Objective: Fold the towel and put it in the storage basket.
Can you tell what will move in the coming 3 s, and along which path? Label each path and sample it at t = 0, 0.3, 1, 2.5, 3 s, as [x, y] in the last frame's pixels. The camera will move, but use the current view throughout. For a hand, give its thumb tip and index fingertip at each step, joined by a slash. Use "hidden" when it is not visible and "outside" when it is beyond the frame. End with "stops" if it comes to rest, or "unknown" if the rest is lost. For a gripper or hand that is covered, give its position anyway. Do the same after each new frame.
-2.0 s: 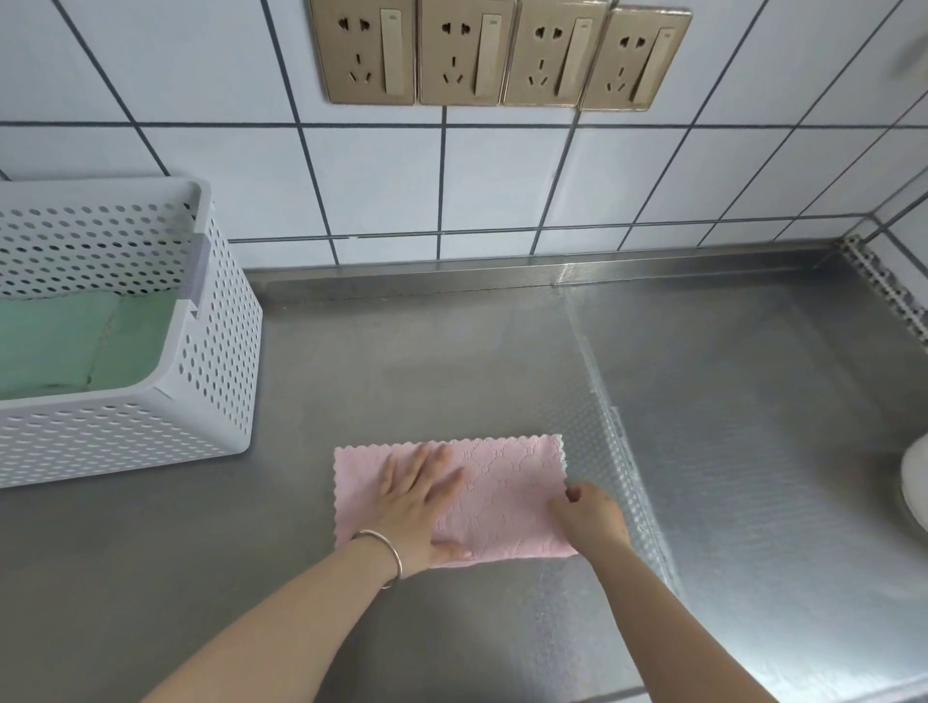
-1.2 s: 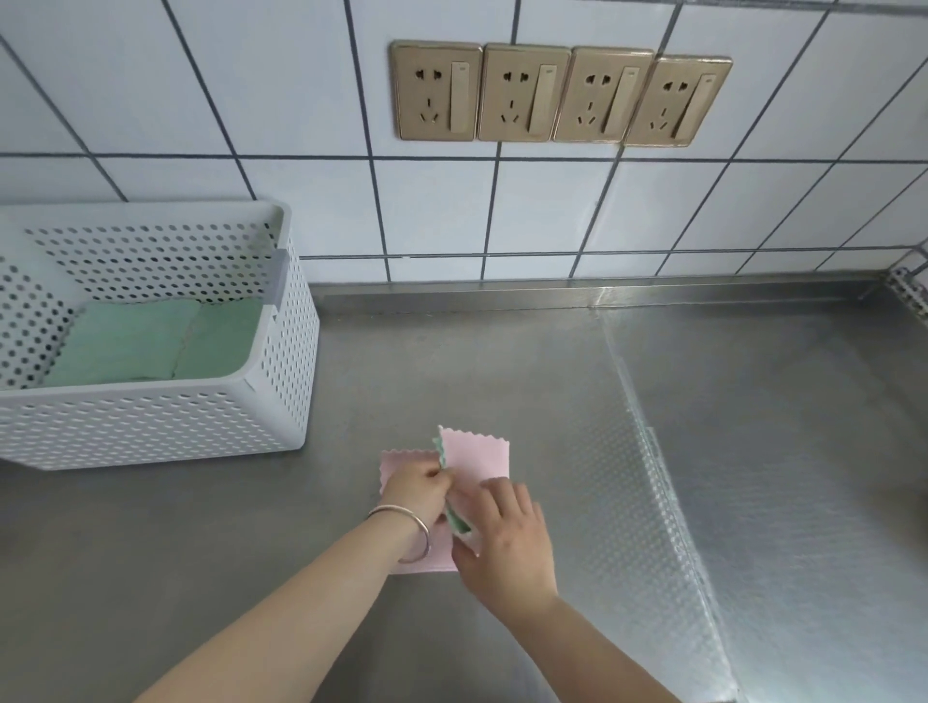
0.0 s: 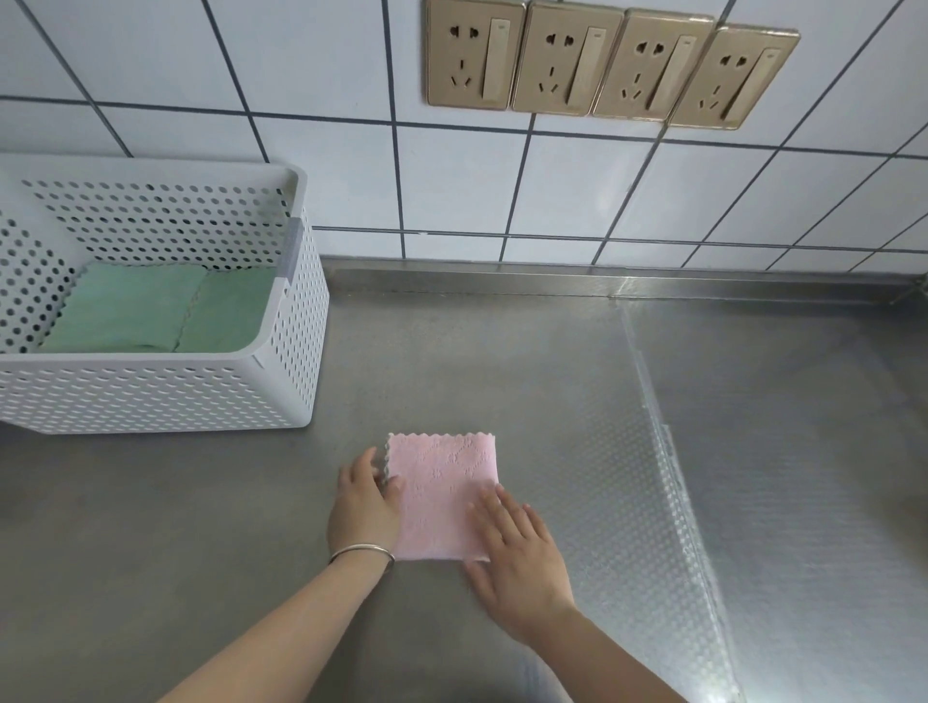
pink towel: [442, 496] [444, 497] [446, 498] [268, 373] [80, 222]
left hand: [391, 480]/[373, 450] [447, 509]/[435, 473] [419, 494]/[401, 454] [175, 349]/[197, 348] [4, 186]/[24, 213]
right hand: [467, 556]/[473, 511] [469, 500]/[477, 461] [481, 484]/[490, 436] [291, 326]/[292, 330] [115, 200]/[130, 223]

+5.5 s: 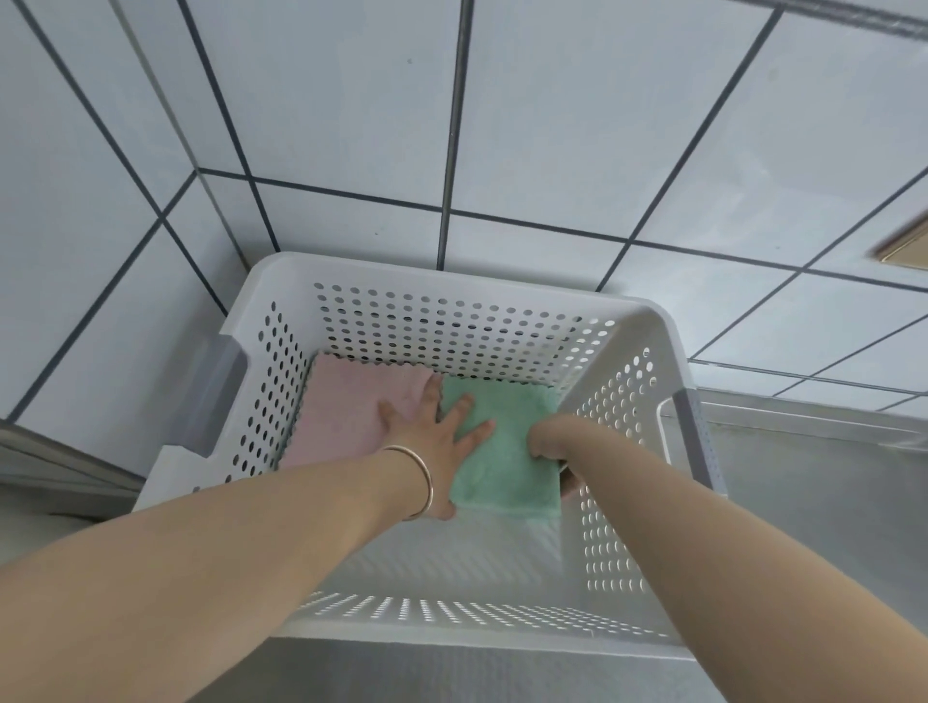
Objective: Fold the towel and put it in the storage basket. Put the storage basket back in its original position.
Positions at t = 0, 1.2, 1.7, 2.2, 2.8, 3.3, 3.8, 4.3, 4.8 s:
pink towel: [358, 416] [371, 436] [370, 433] [365, 455] [484, 587] outside hidden hidden hidden
white perforated storage basket: [432, 464] [432, 464] [432, 464] [447, 469] [597, 622] outside hidden hidden hidden
green folded towel: [502, 446] [500, 434] [500, 434] [504, 460] [670, 594] outside hidden hidden hidden
left hand: [455, 506]/[492, 413] [380, 513]/[395, 390] [378, 339]/[367, 273] [244, 423]/[234, 407] [254, 519]/[292, 499] outside unknown
right hand: [540, 449]/[537, 455] [395, 466]/[407, 383] [551, 391]/[545, 347] [664, 427]/[673, 402] outside outside unknown

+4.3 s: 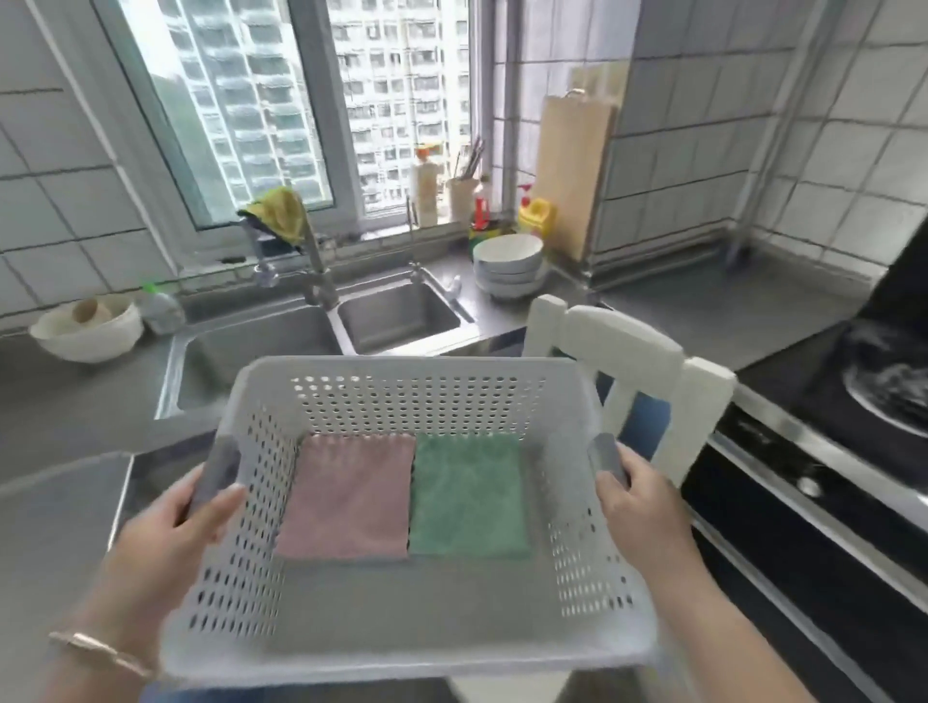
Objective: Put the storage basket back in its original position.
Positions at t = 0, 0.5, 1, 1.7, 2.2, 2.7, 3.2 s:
pink towel: [349, 496] [794, 335] [904, 179] [741, 225] [720, 265] [726, 259] [728, 255]
white perforated storage basket: [413, 515] [818, 377] [915, 224] [764, 243] [744, 274] [749, 267] [748, 265]
green folded towel: [468, 494] [917, 379] outside [791, 232] [764, 258] [765, 246] [766, 239]
right hand: [599, 461]/[575, 453] outside outside [864, 216]/[858, 224] [808, 233]/[800, 238] [800, 221]/[792, 224] [798, 214]/[796, 216]

